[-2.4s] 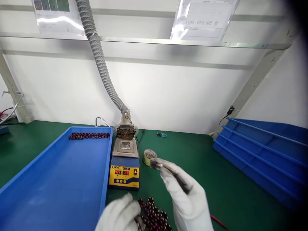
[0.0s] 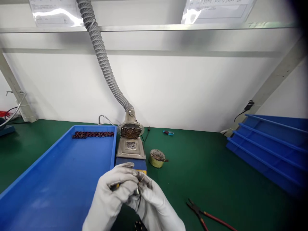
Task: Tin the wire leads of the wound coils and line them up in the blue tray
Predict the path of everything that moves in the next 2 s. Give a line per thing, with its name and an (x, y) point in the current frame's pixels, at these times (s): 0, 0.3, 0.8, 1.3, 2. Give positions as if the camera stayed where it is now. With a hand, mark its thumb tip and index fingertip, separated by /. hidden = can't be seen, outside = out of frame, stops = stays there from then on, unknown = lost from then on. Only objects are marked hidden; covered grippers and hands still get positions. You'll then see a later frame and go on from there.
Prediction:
wound copper coil: (137, 190) (134, 184) (141, 186) (138, 190) (138, 191)
left hand: (134, 185)/(139, 184) (133, 184)/(136, 174) (136, 196)/(140, 171) (122, 174)/(123, 170) (135, 177)/(138, 168)
right hand: (136, 171)/(136, 174) (139, 184)/(136, 175) (148, 179)/(142, 174) (145, 190)/(136, 176) (136, 197)/(137, 196)

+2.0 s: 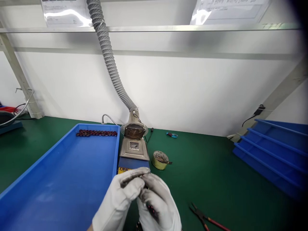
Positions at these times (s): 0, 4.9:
wound copper coil: (143, 191) (129, 146)
right hand: (141, 197)/(143, 196) (129, 143)/(130, 141)

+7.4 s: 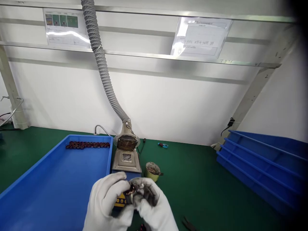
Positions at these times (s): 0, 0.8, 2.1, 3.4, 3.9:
wound copper coil: (132, 193) (134, 194) (126, 195) (127, 199) (130, 202)
left hand: (124, 198)/(127, 185) (125, 200)/(129, 189) (118, 193)/(122, 184) (120, 203)/(125, 202) (119, 203)/(125, 195)
right hand: (135, 192)/(136, 184) (134, 196)/(135, 183) (130, 192)/(130, 186) stops

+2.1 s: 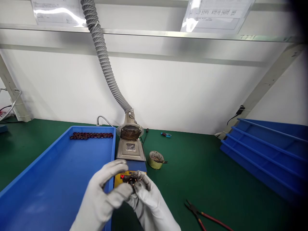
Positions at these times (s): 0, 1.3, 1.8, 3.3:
wound copper coil: (133, 184) (134, 188) (137, 191) (134, 195)
left hand: (125, 183)/(128, 174) (127, 192)/(133, 191) (126, 192)/(132, 185) (130, 180)/(128, 171)
right hand: (136, 180)/(136, 175) (138, 184)/(136, 176) (138, 176)/(137, 176) (134, 200)/(136, 206)

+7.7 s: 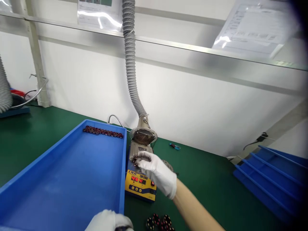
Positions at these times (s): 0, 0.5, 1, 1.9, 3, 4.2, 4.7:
wound copper coil: (136, 161) (101, 157) (104, 134) stops
wound copper coil: hidden hidden hidden (166, 197) (165, 189) (162, 199) (163, 200)
right hand: (133, 164)/(135, 158) (95, 157)/(96, 156) (130, 168)/(130, 164) (163, 196)/(160, 182) (164, 182)/(158, 181) (162, 187)/(151, 185) (156, 178)/(153, 184)

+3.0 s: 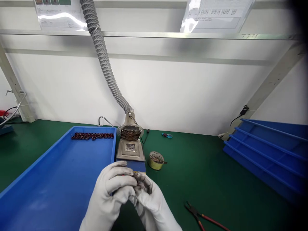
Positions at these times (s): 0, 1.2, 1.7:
wound copper coil: (136, 183) (133, 194) (134, 195)
left hand: (131, 187)/(136, 185) (127, 186)/(128, 187) (127, 190)/(131, 193)
right hand: (138, 176)/(135, 176) (135, 181)/(128, 181) (133, 174)/(131, 179)

